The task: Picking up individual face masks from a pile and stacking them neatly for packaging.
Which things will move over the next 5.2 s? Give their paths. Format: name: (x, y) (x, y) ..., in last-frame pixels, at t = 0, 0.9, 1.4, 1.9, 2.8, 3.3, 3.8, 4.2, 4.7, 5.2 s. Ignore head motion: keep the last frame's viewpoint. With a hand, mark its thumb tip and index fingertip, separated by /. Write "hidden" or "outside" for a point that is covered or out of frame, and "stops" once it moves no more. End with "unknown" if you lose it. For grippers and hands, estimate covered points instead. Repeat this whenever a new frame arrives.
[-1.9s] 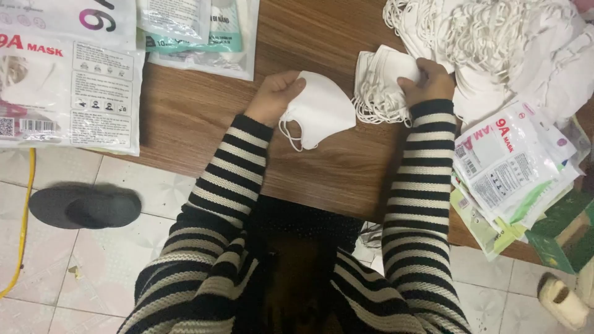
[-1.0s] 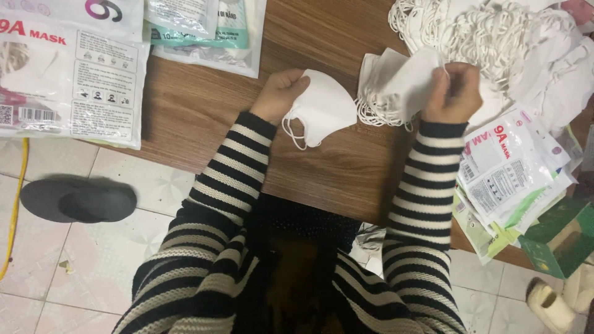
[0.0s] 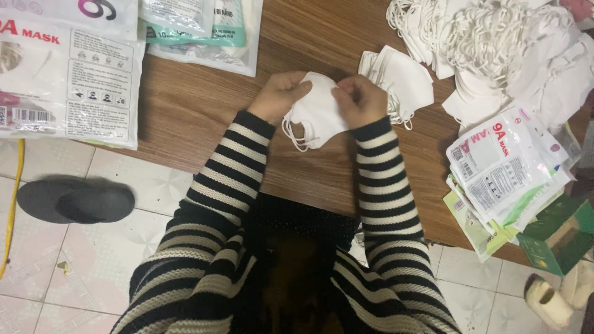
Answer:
white face mask: (407, 83) (401, 80) (327, 109) (324, 109) (326, 112) (322, 111) hidden hidden hidden hidden
white face mask: hidden hidden (405, 78) (405, 78) (405, 78) (405, 78) (398, 77) (396, 78) (408, 86) (325, 108)
right hand: (337, 88)/(339, 86) (423, 72)/(427, 74) (338, 96)/(351, 88) (334, 95)/(348, 90) (339, 95)/(350, 91) (336, 92)/(343, 89) (401, 79)/(422, 61) (398, 87)/(415, 76) (425, 77)/(441, 72) (335, 93)/(344, 94)

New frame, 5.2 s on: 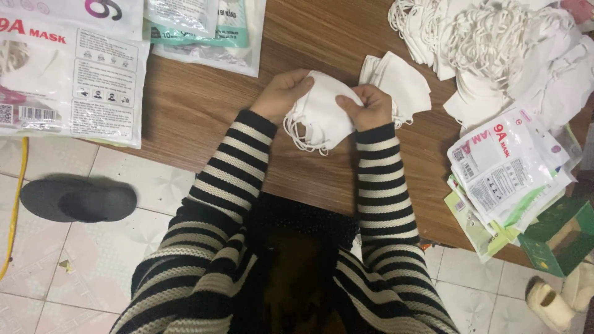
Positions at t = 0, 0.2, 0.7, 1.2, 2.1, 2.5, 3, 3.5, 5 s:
stack of white face masks: (319, 109) (322, 111) (329, 110) (330, 107) (329, 109) (328, 109) (316, 108) (321, 111) (331, 111)
white face mask: (405, 83) (405, 83) (401, 83) (419, 79) (423, 78) (431, 81) (351, 108) (330, 109) hidden
left hand: (315, 77)/(324, 77) (322, 84)/(326, 79) (317, 88)/(325, 80) (321, 85)/(324, 77) (315, 91)/(326, 81) (314, 96)/(324, 91) (316, 78)/(325, 84) (320, 86)/(326, 88) (322, 84)/(325, 88)
right hand: (337, 94)/(346, 95) (333, 93)/(342, 92) (400, 77)/(428, 62) (408, 87)/(446, 72) (413, 87)/(451, 66) (454, 80)/(468, 73) (368, 91)/(378, 82) (347, 91)/(358, 88) (416, 92)/(446, 80)

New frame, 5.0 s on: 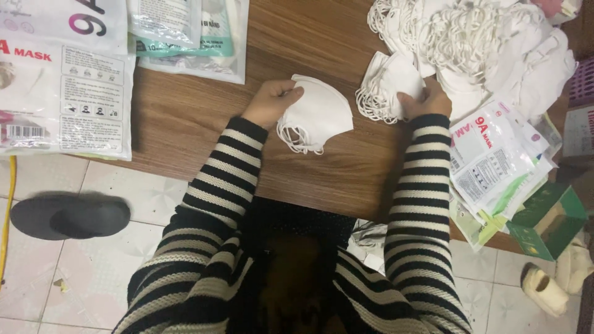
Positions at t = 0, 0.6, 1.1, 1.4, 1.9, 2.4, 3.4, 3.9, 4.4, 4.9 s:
stack of white face masks: (317, 113) (317, 113) (307, 115) (313, 114) (317, 113) (318, 113) (305, 112) (315, 113) (320, 112) (320, 115)
white face mask: (401, 82) (413, 80) (325, 114) (320, 112) hidden hidden hidden hidden hidden hidden
white face mask: hidden hidden (399, 82) (399, 82) (399, 82) (402, 79) (330, 111) (320, 112) hidden hidden
right hand: (398, 91)/(426, 78) (432, 86)/(441, 83) (343, 108)/(347, 112) (333, 108)/(338, 110) (403, 86)/(408, 83) (399, 91)/(429, 77) (345, 107)/(349, 107) (333, 108)/(340, 105) (398, 88)/(421, 75) (427, 82)/(434, 82)

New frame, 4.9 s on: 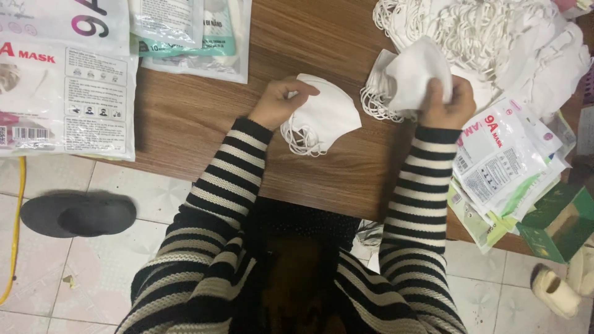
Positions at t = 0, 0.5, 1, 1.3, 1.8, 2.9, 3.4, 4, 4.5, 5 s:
white face mask: (419, 74) (328, 112) hidden hidden hidden hidden hidden hidden hidden hidden
white face mask: hidden (409, 83) (405, 79) (406, 78) (391, 103) hidden hidden hidden hidden hidden
white face mask: hidden hidden hidden hidden hidden (398, 80) (400, 81) (400, 80) (382, 104) (325, 113)
right hand: (434, 79)/(442, 79) (336, 108)/(344, 105) (416, 80)/(436, 65) (410, 84)/(435, 70) (416, 85)/(423, 83) (420, 76)/(426, 71) (403, 83)/(423, 76) (406, 87)/(420, 79) (393, 92)/(414, 77) (327, 106)/(342, 103)

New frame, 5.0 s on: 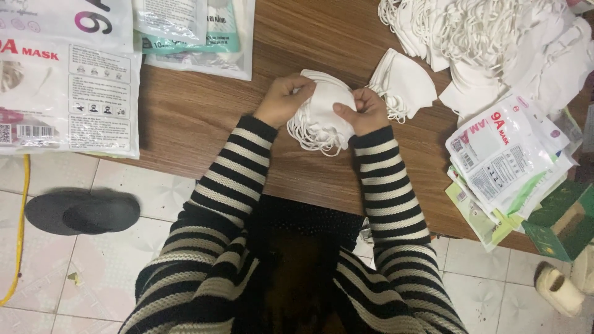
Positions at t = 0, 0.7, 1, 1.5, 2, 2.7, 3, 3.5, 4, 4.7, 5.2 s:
stack of white face masks: (323, 111) (331, 111) (333, 112) (337, 108) (358, 102) (331, 142) (316, 143) (295, 135) (288, 127) (325, 110) (308, 118)
white face mask: (410, 82) (410, 82) (409, 78) (414, 77) (459, 111) (350, 141) (328, 140) hidden hidden hidden hidden
small bundle of white face masks: hidden hidden hidden hidden (354, 87) (354, 87) (354, 87) (355, 86) (357, 105) (439, 64) (439, 64)
white face mask: hidden hidden hidden hidden hidden hidden hidden hidden hidden (409, 74) (344, 128)
left hand: (314, 83)/(321, 85) (318, 90)/(319, 88) (319, 94)/(320, 92) (319, 91)/(321, 89) (353, 77)/(348, 73) (316, 112)/(325, 106) (302, 115)/(309, 106) (270, 116)/(276, 106) (265, 111)/(266, 99) (304, 93)/(300, 89) (302, 98)/(308, 92)
right hand: (330, 104)/(345, 101) (390, 77)/(392, 81) (404, 83)/(433, 62) (404, 82)/(429, 69) (470, 111)/(478, 115) (352, 125)/(358, 130) (330, 128)/(337, 132) (360, 75)/(374, 62) (336, 107)/(343, 88) (412, 77)/(431, 54) (349, 105)/(352, 102)

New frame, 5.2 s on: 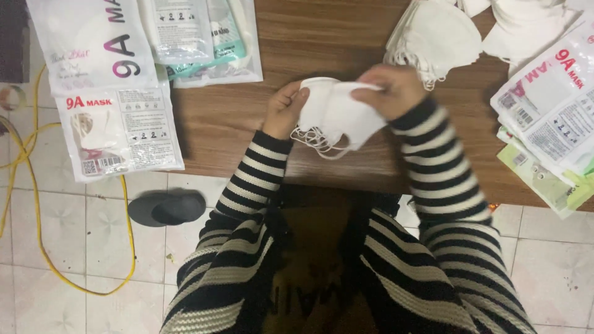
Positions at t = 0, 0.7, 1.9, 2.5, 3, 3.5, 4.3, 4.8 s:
stack of white face masks: (317, 109) (322, 116) (332, 111) (331, 110) (320, 112) (325, 113) (332, 111) (331, 109)
white face mask: (351, 115) (326, 116) hidden hidden hidden hidden hidden hidden
white face mask: (444, 37) (444, 37) (434, 30) (432, 30) (340, 113) (328, 111) hidden hidden
right hand: (353, 91)/(356, 86) (325, 94)/(330, 86) (431, 43)/(460, 21) (441, 41)/(452, 28) (342, 102)/(354, 99) (332, 96)/(341, 97) (438, 43)/(459, 27) (481, 25)/(480, 18)

